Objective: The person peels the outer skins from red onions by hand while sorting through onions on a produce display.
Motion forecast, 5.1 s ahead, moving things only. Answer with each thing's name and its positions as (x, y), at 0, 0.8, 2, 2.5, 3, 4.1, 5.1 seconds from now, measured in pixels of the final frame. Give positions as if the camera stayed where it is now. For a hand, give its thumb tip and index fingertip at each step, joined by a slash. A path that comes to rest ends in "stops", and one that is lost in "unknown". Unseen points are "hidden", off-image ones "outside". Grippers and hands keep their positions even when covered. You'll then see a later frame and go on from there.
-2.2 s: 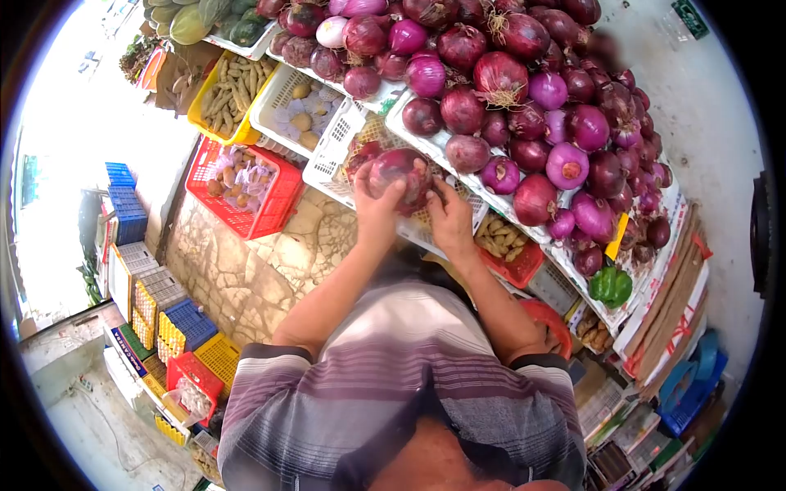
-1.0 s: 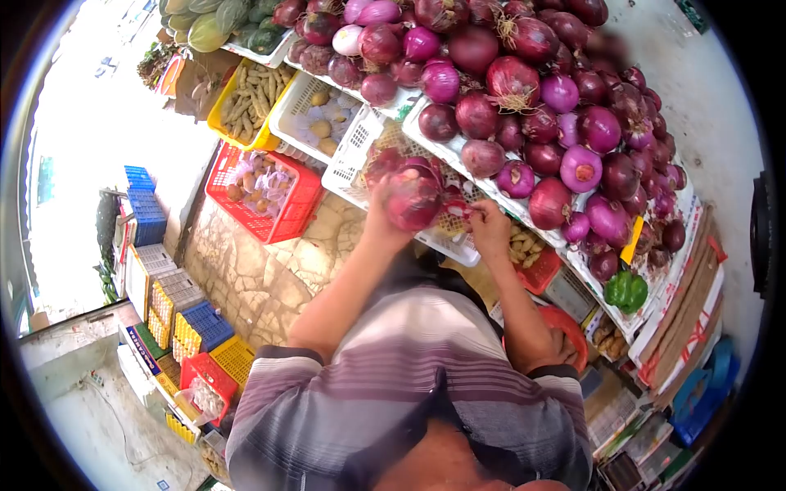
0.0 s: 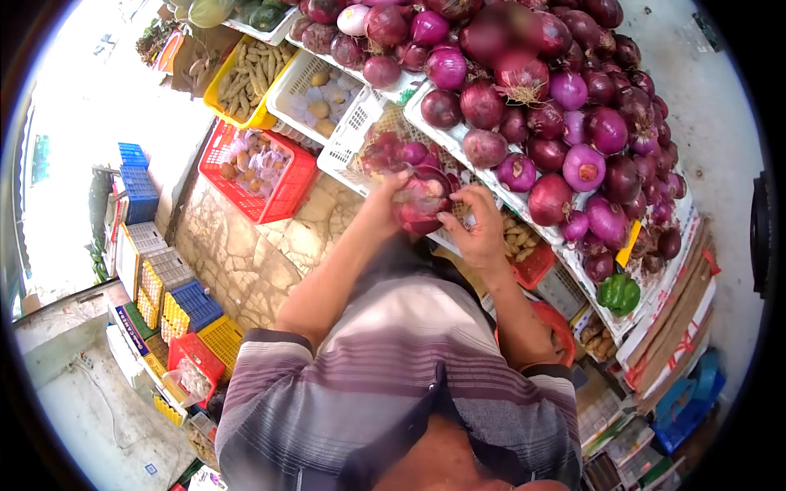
large red onion: (422, 200) (420, 193) (399, 177) (409, 179) (418, 181) (425, 188) (402, 201)
left hand: (405, 175)/(418, 171) (416, 166)/(422, 167) (380, 155)/(391, 152) (403, 174)/(393, 154) (415, 180)/(402, 154) (403, 182)/(412, 168) (387, 184)/(404, 177)
right hand: (443, 216)/(455, 198) (434, 206)/(442, 192) (455, 208)/(458, 199) (440, 194)/(444, 178) (451, 194)/(451, 179) (458, 191)/(452, 183) (477, 189)/(472, 182)

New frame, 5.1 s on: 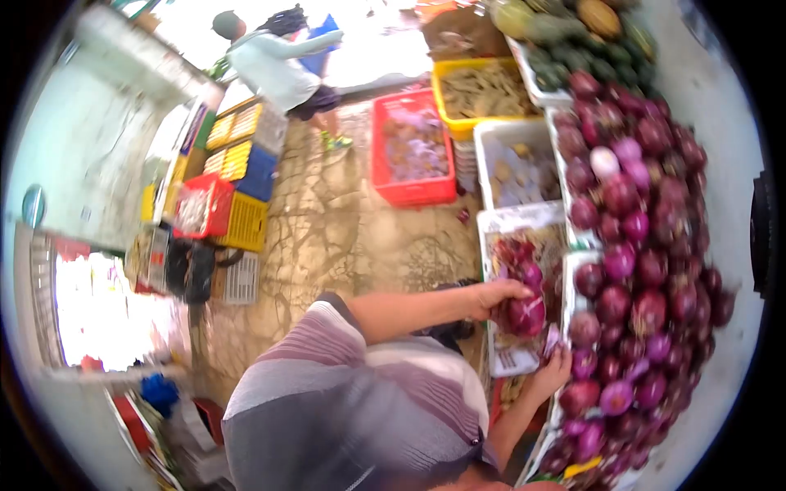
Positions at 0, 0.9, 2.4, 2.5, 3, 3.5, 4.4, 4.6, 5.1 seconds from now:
large red onion: (522, 312) (494, 280) (478, 264) (480, 267) (489, 270) (510, 270) (499, 258) stops
left hand: (529, 295)/(537, 299) (506, 283)/(497, 262) (485, 263)/(482, 250) (487, 266)/(486, 254) (484, 244)/(499, 255) (505, 244)/(518, 259) (501, 242)/(509, 247) (498, 243)/(504, 247) (496, 246)/(498, 245)
right hand: (559, 349)/(559, 341) (507, 303)/(516, 287) (486, 282)/(496, 270) (491, 279)/(500, 272) (541, 309)/(546, 304) (517, 284)/(538, 277) (505, 276)/(521, 272) (506, 278)/(518, 272) (502, 282)/(507, 283)

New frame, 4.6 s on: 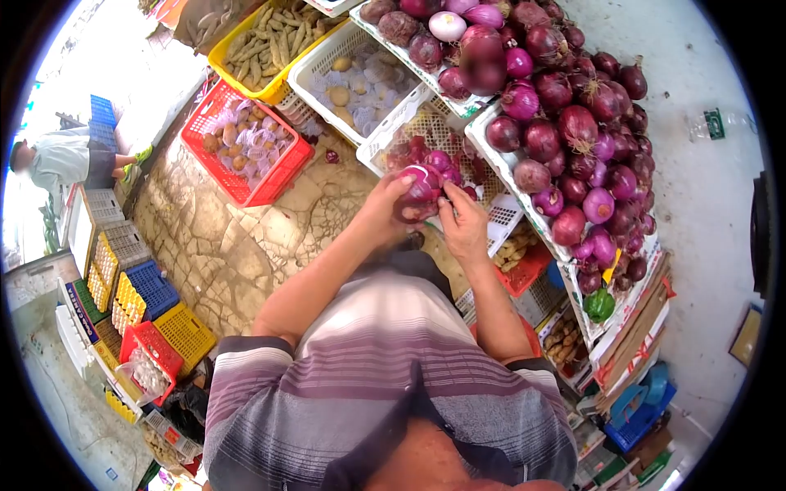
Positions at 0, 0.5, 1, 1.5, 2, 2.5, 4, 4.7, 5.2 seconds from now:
large red onion: (418, 193) (415, 191) (408, 188) (411, 188) (412, 187) (414, 188) (450, 194) (460, 193) (474, 199)
left hand: (409, 176)/(412, 171) (411, 181)/(406, 175) (414, 185)/(408, 174) (416, 189)/(395, 172) (412, 183)/(398, 171) (415, 184)/(400, 170) (423, 172)/(447, 172) (442, 175)/(455, 175) (455, 181)/(468, 180)
right hand: (442, 200)/(447, 186) (440, 205)/(445, 202) (435, 204)/(440, 195) (438, 201)/(442, 197) (436, 201)/(439, 199) (435, 203)/(440, 201) (491, 177)/(485, 180) (498, 201)/(504, 186) (495, 197)/(488, 173)

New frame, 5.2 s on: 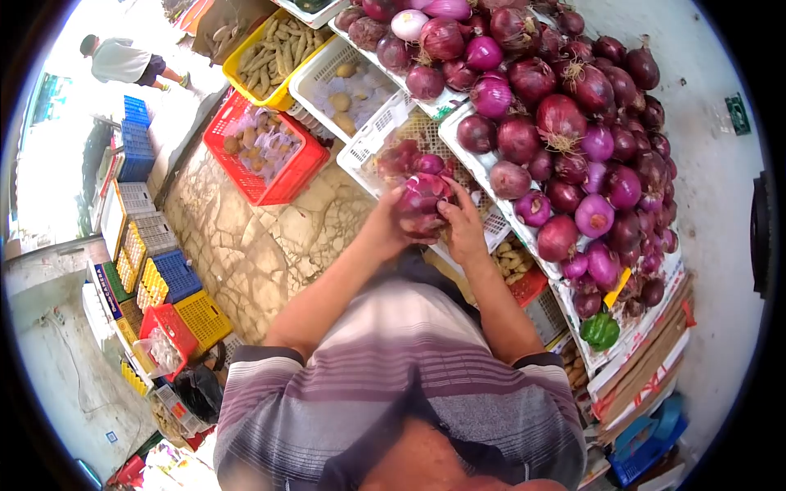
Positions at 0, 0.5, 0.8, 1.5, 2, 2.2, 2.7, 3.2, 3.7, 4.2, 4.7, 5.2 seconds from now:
large red onion: (422, 205) (422, 212) (427, 214) (425, 214) (430, 227) (421, 233) (412, 211) (431, 196) (428, 188) (427, 191) (429, 197) (433, 218)
left hand: (397, 186)/(423, 185) (407, 195)/(422, 190) (417, 208)/(423, 193) (423, 205)/(422, 190) (434, 220)/(431, 201) (424, 231)/(426, 210) (395, 204)/(410, 185) (422, 197)/(425, 170) (410, 183)/(421, 162) (418, 191)/(424, 169) (429, 202)/(428, 175) (440, 224)/(432, 197)
right hand: (442, 203)/(440, 176) (444, 200)/(437, 184) (450, 202)/(441, 189) (442, 206)/(438, 187) (445, 192)/(447, 181) (443, 189)/(445, 178) (468, 194)/(462, 187) (434, 214)/(458, 171) (439, 204)/(457, 164) (441, 202)/(453, 170) (446, 203)/(451, 173) (442, 190)/(445, 172)

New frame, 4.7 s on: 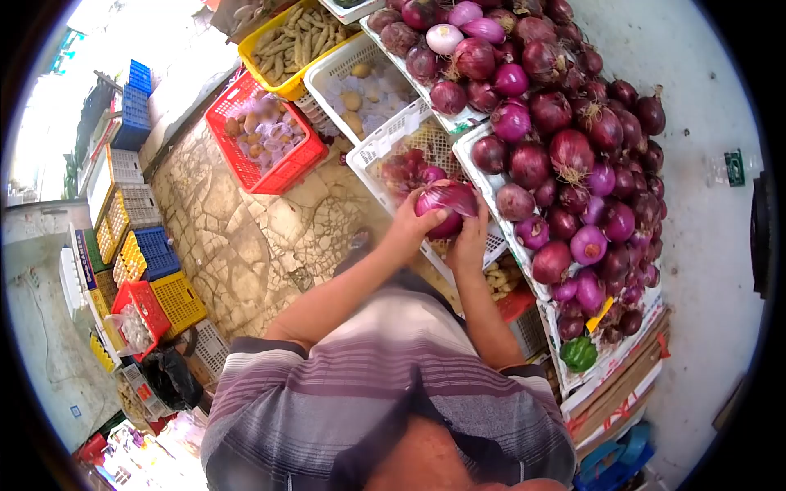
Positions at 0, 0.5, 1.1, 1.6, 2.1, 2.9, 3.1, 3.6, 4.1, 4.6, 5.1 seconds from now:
large red onion: (443, 209) (445, 226) (425, 207) (427, 209) (430, 215) (433, 230) (433, 237) (431, 254) (413, 222) (423, 224) (455, 223)
left hand: (447, 214)/(445, 188) (448, 236)/(440, 209) (412, 219)/(419, 181) (416, 204)/(426, 183) (425, 216)/(425, 188) (434, 239)/(433, 202) (431, 237)/(433, 210) (425, 269)/(442, 228) (402, 199)/(424, 200) (410, 200)/(429, 200) (423, 150)/(430, 152)
right hand: (458, 216)/(467, 189) (454, 203)/(459, 187) (465, 209)/(465, 198) (436, 229)/(453, 194) (440, 222)/(455, 190) (455, 224)/(451, 203) (456, 221)/(450, 212) (472, 204)/(465, 198) (449, 242)/(460, 214) (431, 242)/(460, 211) (466, 238)/(480, 199)

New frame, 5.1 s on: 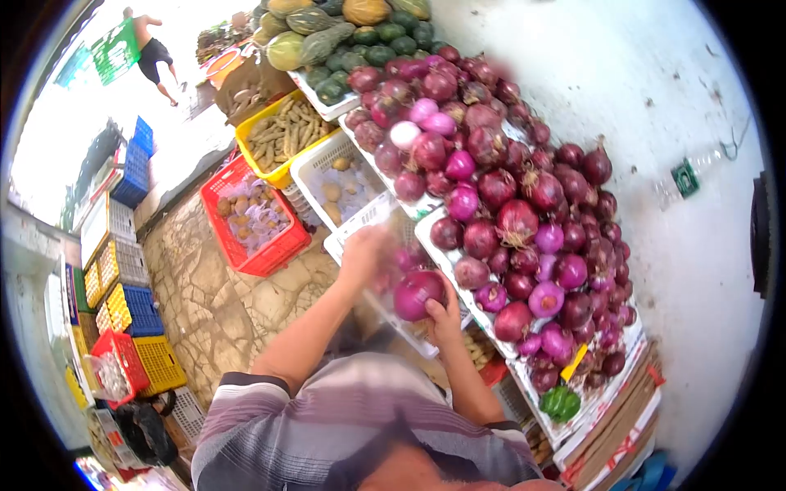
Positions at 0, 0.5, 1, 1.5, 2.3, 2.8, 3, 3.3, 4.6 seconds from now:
large red onion: (419, 296) (465, 175) (414, 92) (443, 86) stops
dark red onion with dry skin: (387, 112) (387, 112) (387, 112) (411, 86) (409, 91) stops
dull red onion: hidden hidden hidden hidden (535, 130) (517, 106) (537, 134) stops
left hand: (383, 231)/(390, 233) (383, 231)/(387, 233) (365, 98)/(361, 92) (407, 83)/(392, 61) (417, 87)/(401, 63) stops
right hand: (424, 304)/(436, 271) (443, 174)/(479, 133) (398, 92)/(410, 61) (530, 105)/(544, 109) (512, 122)/(524, 111) (522, 108)/(526, 112) (545, 135)/(553, 140) (561, 137)/(563, 140) (495, 110)/(498, 96)

